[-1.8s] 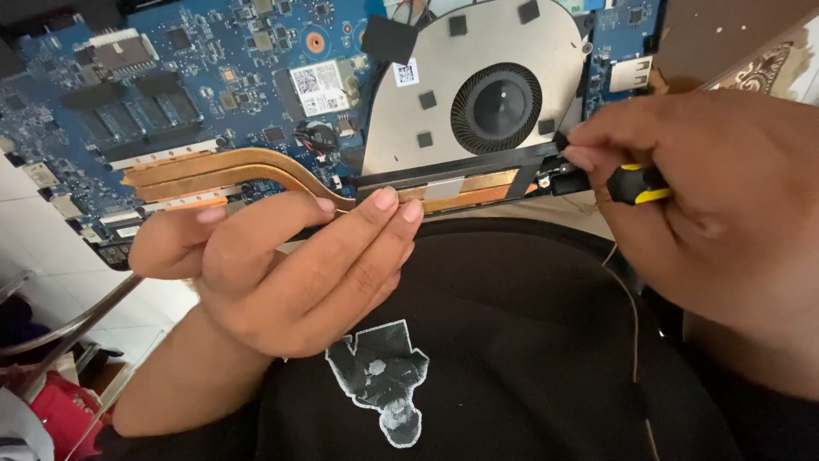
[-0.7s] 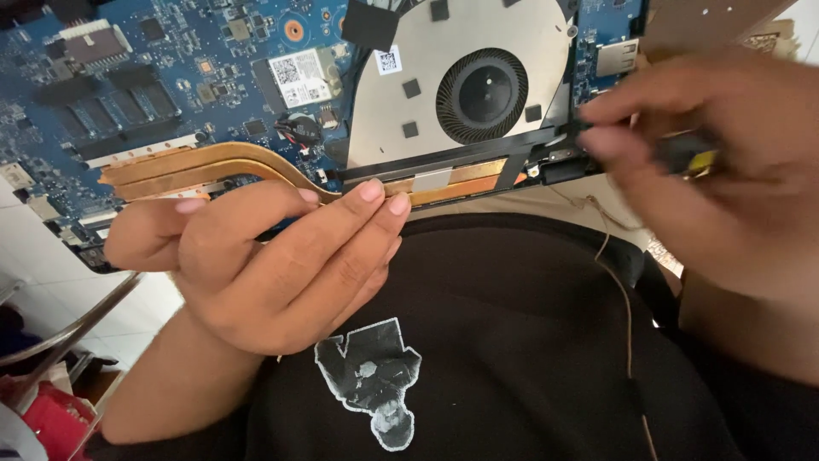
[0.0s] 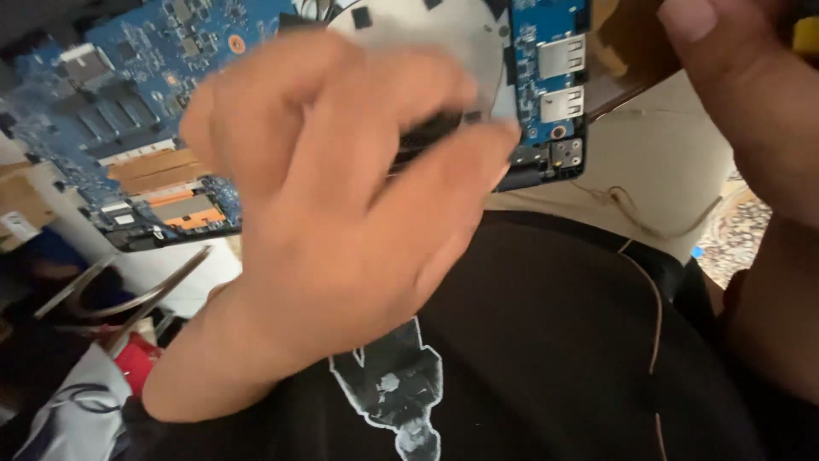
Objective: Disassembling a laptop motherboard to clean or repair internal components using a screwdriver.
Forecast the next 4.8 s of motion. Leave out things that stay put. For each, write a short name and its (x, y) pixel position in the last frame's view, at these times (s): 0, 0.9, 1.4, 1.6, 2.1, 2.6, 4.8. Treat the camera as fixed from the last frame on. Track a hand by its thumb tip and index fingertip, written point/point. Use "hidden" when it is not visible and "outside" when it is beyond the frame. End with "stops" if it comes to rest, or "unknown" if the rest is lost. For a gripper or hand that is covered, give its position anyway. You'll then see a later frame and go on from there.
black and yellow screwdriver: (805, 32) hidden hidden hidden hidden hidden (767, 265)
left hand: (451, 81)/(467, 142) (425, 93)/(469, 133) (501, 125)/(464, 142) (487, 111)/(465, 146) (462, 97)/(485, 148) (533, 162)/(486, 141) (434, 156)/(442, 125)
right hand: outside/(708, 38) (651, 43)/(653, 75) (663, 62)/(668, 76) (663, 58)/(669, 89) (659, 72)/(656, 76) (649, 63)/(668, 94) (659, 256)/(638, 179)

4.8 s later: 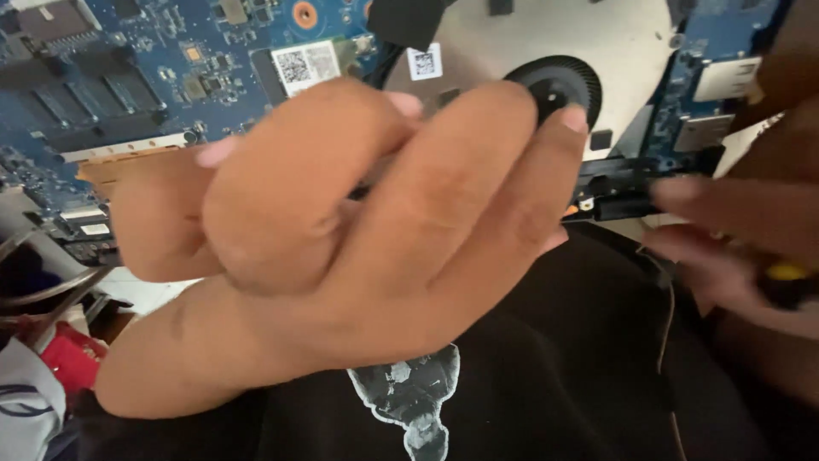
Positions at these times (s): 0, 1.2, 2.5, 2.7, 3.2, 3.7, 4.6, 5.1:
black and yellow screwdriver: (787, 282) outside outside outside (808, 211) (803, 186) (763, 227) (791, 247)
left hand: (531, 172)/(522, 127) (577, 179)/(552, 158) (495, 190)/(506, 159) (514, 177)/(498, 151) (477, 175)/(443, 138) (277, 101)/(382, 183) (392, 136)/(429, 197) (511, 120)/(503, 172)
right hand: (670, 263)/(665, 187) (703, 213)/(676, 159) (697, 170)/(673, 113) (693, 179)/(676, 118) (685, 171)/(639, 117) (701, 144)/(653, 95) (632, 173)/(649, 113) (648, 222)/(637, 163)

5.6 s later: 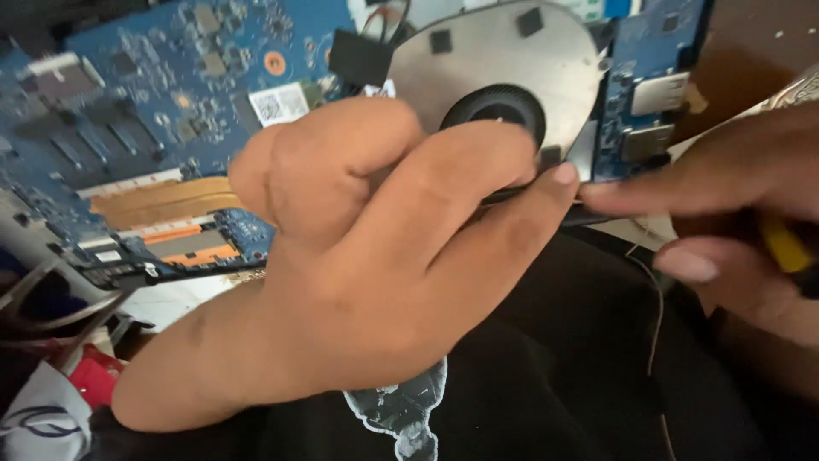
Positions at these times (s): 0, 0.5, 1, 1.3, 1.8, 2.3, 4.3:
black and yellow screwdriver: (788, 247) (722, 265) (720, 281) (727, 280) (718, 278) (770, 239) (771, 55)
left hand: (510, 141)/(551, 182) (515, 146)/(563, 189) (516, 126)/(553, 163) (513, 143)/(537, 181) (530, 189)/(522, 210) (561, 180)/(527, 199) unknown
right hand: (650, 242)/(587, 197) (552, 209)/(621, 245) (614, 232)/(637, 213) (664, 261)/(573, 195) (553, 227)/(713, 302) (629, 219)/(601, 154) (656, 42)/(707, 97)

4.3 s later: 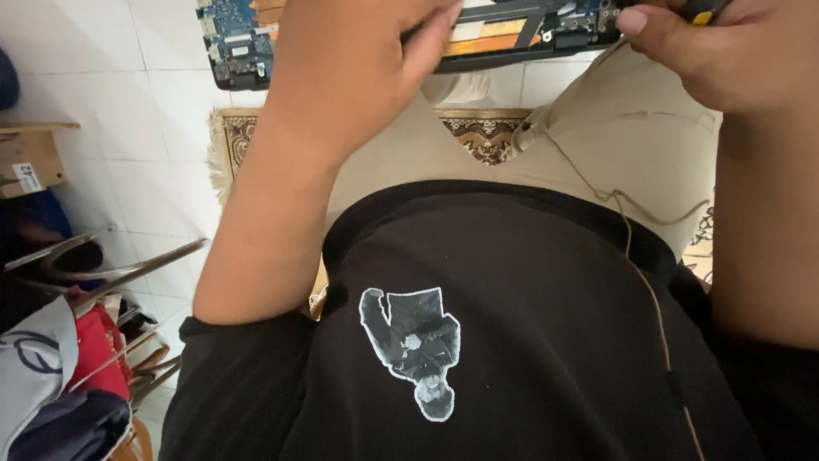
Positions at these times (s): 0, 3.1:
right hand: (626, 7)/(664, 46) (695, 76)/(693, 40)

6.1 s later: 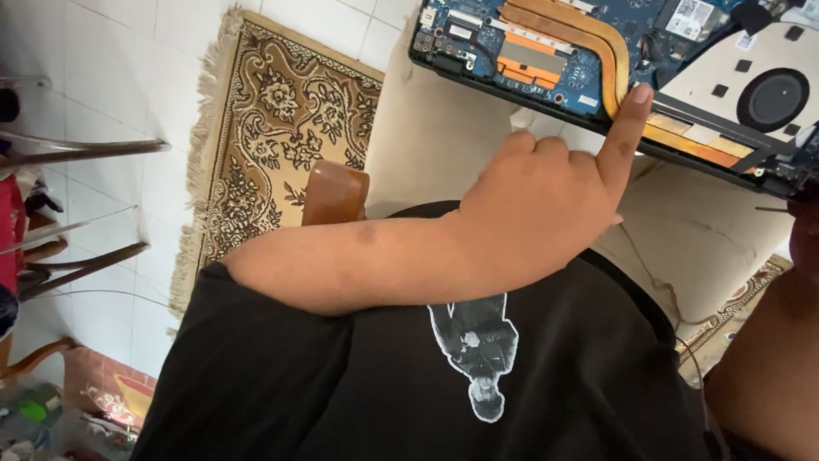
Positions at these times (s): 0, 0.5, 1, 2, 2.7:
black and yellow screwdriver: hidden hidden (802, 215) outside outside
left hand: (612, 208)/(640, 99) (611, 153)/(648, 103) (629, 197)/(655, 100) (629, 204)/(706, 89) (627, 198)/(707, 112)

